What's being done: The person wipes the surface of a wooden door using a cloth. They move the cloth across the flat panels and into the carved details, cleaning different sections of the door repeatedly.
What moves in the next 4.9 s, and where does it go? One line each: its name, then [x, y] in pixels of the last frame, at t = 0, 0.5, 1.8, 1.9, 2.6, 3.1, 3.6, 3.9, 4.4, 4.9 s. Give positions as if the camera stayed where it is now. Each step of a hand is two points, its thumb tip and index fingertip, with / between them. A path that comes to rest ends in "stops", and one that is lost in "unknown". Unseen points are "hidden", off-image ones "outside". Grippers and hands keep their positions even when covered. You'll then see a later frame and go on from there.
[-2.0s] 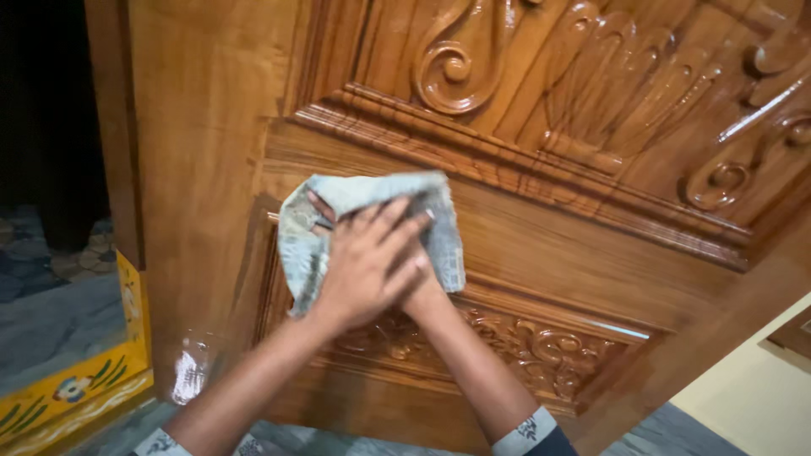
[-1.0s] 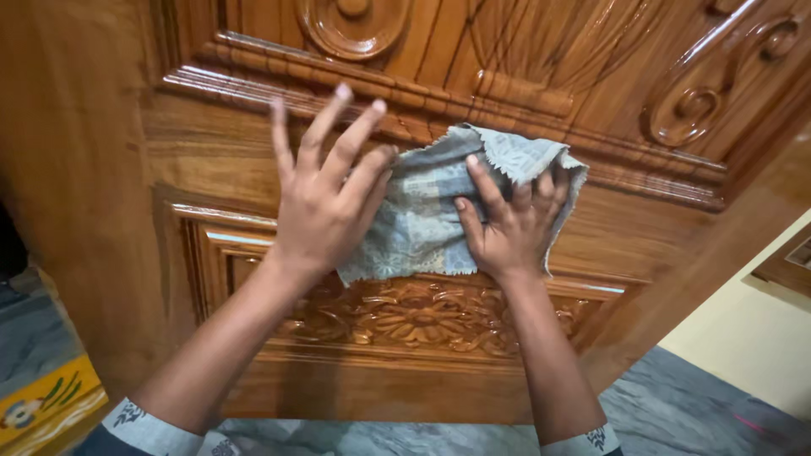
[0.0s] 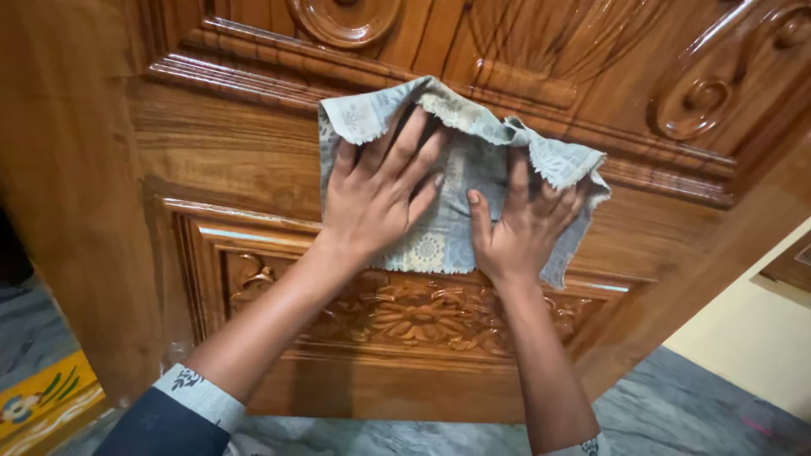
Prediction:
pale blue patterned cloth: [461, 181] [440, 209] [442, 303] [452, 303] [548, 339] [504, 340] [398, 310] [301, 300] [217, 307] [309, 327]
left hand: [439, 175]/[438, 126] [413, 213]/[418, 167] [426, 314]/[415, 278] [436, 314]/[426, 280] [541, 347]/[542, 318] [491, 355]/[480, 324] [381, 312]/[360, 294] [278, 308]/[252, 278] [196, 315]/[164, 285] [303, 341]/[266, 319]
right hand: [473, 196]/[523, 160] [445, 216]/[507, 172] [457, 313]/[486, 296] [468, 313]/[490, 297] [566, 343]/[593, 342] [517, 344]/[554, 335] [403, 331]/[441, 327] [301, 320]/[347, 302] [223, 332]/[278, 291] [323, 343]/[360, 344]

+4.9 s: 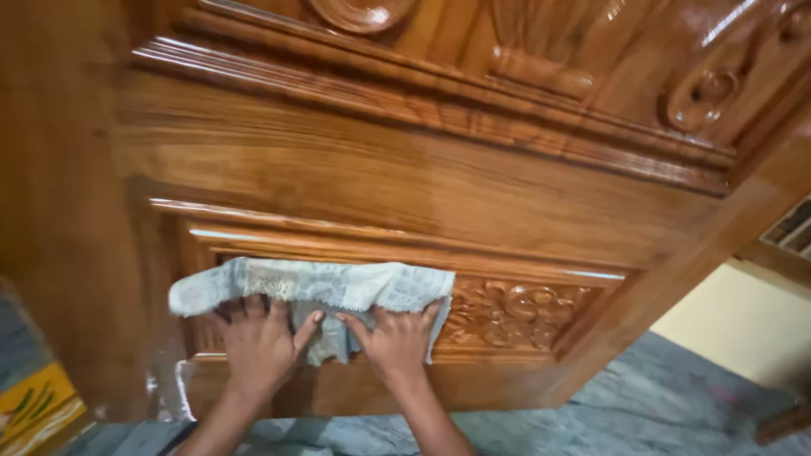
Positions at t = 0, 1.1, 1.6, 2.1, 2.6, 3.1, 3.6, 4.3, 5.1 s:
pale blue patterned cloth: [323, 301] [510, 320] [514, 317] [522, 320] [516, 322] [533, 320] [555, 315] [535, 327] [524, 330]
left hand: [318, 315]/[280, 295] [501, 331]/[489, 316] [521, 330]/[515, 312] [521, 335]/[516, 317] [519, 333]/[516, 317] [524, 339]/[520, 316] [526, 332]/[531, 305] [524, 340]/[531, 316] [499, 348]/[503, 328]
right hand: [340, 317]/[373, 315] [525, 320]/[558, 303] [526, 325]/[546, 329] [531, 326]/[553, 320] [524, 329]/[547, 340] [542, 323]/[591, 313] [562, 317]/[613, 318] [540, 336]/[567, 338] [507, 341]/[529, 323]

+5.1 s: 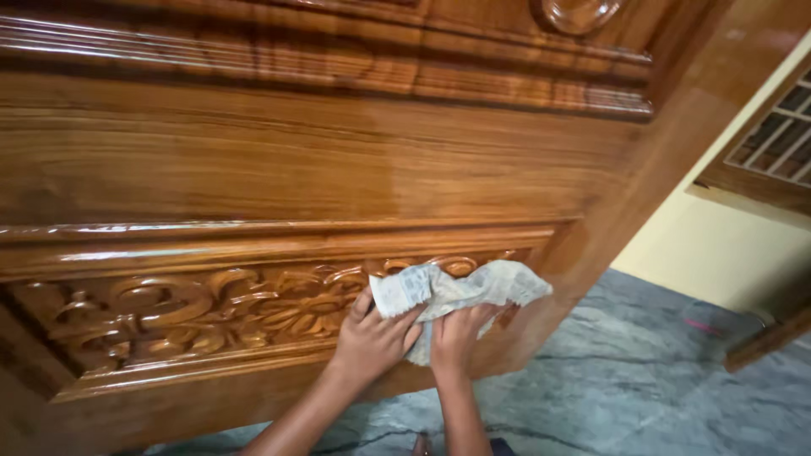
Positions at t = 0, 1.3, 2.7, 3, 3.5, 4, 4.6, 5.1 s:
pale blue patterned cloth: [450, 296] outside [295, 74] [451, 63] [538, 70] [432, 42] outside hidden
left hand: [419, 322]/[420, 299] outside [283, 83]/[226, 3] [442, 81]/outside [532, 80]/outside [408, 49]/outside outside unknown
right hand: [437, 310]/[459, 286] outside [323, 81]/outside [478, 77]/outside [553, 76]/[654, 36] [451, 48]/[542, 8] outside unknown

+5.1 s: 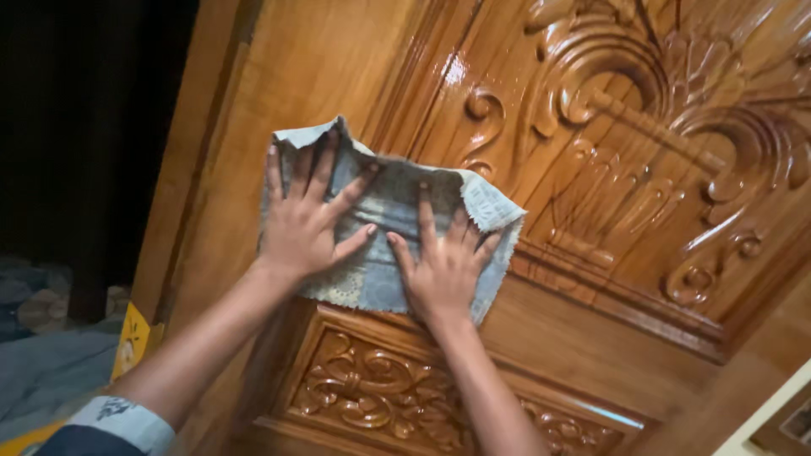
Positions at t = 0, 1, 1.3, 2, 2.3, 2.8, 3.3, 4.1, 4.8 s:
pale blue patterned cloth: [383, 228] [443, 217] [518, 220] [662, 258] [702, 279] [749, 307] [703, 337] [576, 294] [481, 277]
left hand: [374, 228]/[375, 167] [442, 220]/[436, 151] [530, 229]/[525, 152] [658, 265]/[695, 203] [697, 282]/[736, 223] [750, 323]/[792, 261] [705, 352]/[752, 299] [575, 309]/[601, 253] [473, 292]/[475, 227]
right hand: [390, 238]/[424, 191] [458, 245]/[490, 194] [534, 251]/[575, 202] [682, 292]/[747, 245] [721, 315]/[790, 272] [771, 347]/outside [723, 367]/[776, 343] [581, 325]/[638, 299] [497, 306]/[555, 281]

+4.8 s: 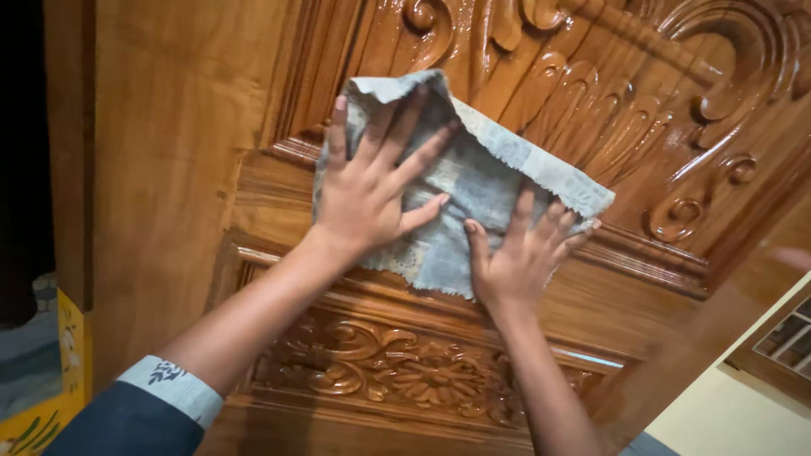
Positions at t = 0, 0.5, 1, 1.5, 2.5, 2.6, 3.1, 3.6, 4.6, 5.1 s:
pale blue patterned cloth: [454, 190] [376, 177] [373, 218] [462, 252] [589, 289] [602, 293] [623, 308] [572, 328] [337, 291] [284, 302]
left hand: [442, 202]/[444, 132] [363, 182]/[345, 119] [356, 221]/[329, 166] [441, 257]/[432, 199] [574, 295]/[572, 250] [583, 301]/[583, 257] [612, 315]/[620, 269] [560, 336]/[577, 288] [303, 313]/[296, 258] [236, 320]/[224, 274]
right hand: [473, 224]/[534, 192] [404, 212]/[455, 176] [399, 245]/[442, 200] [484, 275]/[533, 242] [609, 311]/[645, 279] [620, 308]/[668, 279] [640, 329]/[700, 302] [581, 356]/[642, 326] [345, 322]/[412, 268] [303, 319]/[347, 305]

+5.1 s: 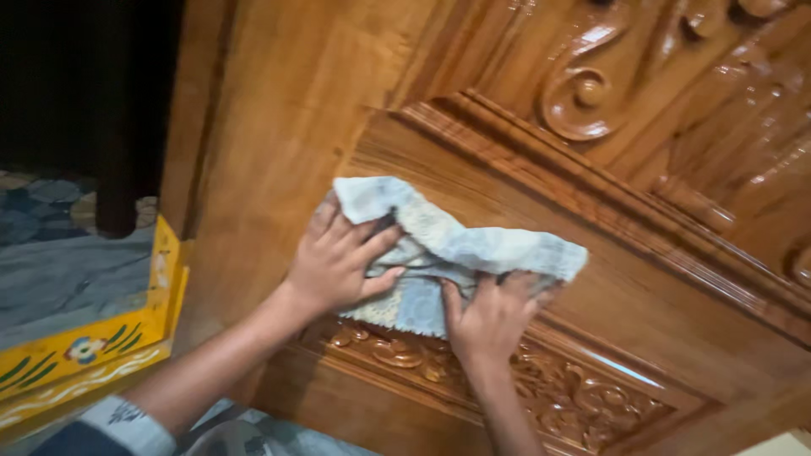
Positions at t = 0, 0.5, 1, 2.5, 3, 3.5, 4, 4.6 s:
pale blue patterned cloth: [437, 260] [463, 301] [547, 346] [744, 362] outside outside [767, 286] [674, 199]
left hand: [401, 270]/[396, 225] [431, 305]/[419, 260] [523, 354]/[518, 308] [637, 224]/[658, 154] [618, 200]/[625, 147] [617, 199]/[619, 142] [618, 201]/[632, 136] [596, 195]/[610, 150]
right hand: [449, 279]/[484, 272] [484, 331]/[539, 300] [563, 382]/[631, 372] outside outside outside outside [625, 174]/[655, 141]

